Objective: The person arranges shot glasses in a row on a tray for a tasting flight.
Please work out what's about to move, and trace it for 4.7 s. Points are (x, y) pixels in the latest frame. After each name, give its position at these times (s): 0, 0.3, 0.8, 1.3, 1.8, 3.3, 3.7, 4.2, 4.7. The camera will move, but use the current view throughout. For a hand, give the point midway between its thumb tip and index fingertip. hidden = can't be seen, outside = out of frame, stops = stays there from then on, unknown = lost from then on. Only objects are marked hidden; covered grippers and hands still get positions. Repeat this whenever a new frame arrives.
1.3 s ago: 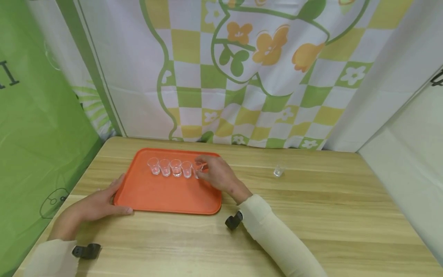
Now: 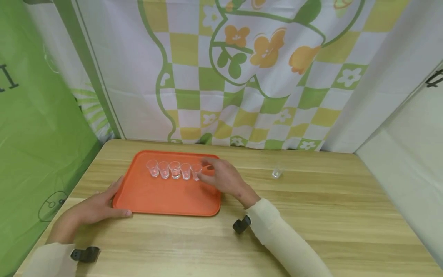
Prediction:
right hand: (202, 169) (208, 166) (219, 168) (234, 170) (248, 170) (273, 162) (277, 161) (280, 163) (280, 165)

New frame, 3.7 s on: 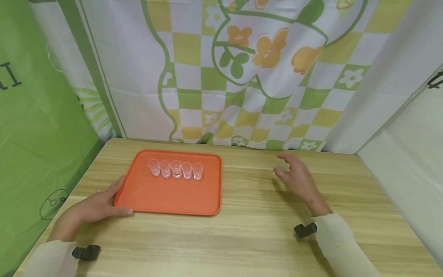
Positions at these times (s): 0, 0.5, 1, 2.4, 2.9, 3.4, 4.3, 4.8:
clear shot glass: (280, 169) (280, 169) (281, 170) (266, 170) (253, 169) (241, 170) (221, 170) (214, 172)
right hand: (278, 161) (281, 163) (281, 166) (268, 164) (254, 163) (242, 163) (221, 165) (213, 169)

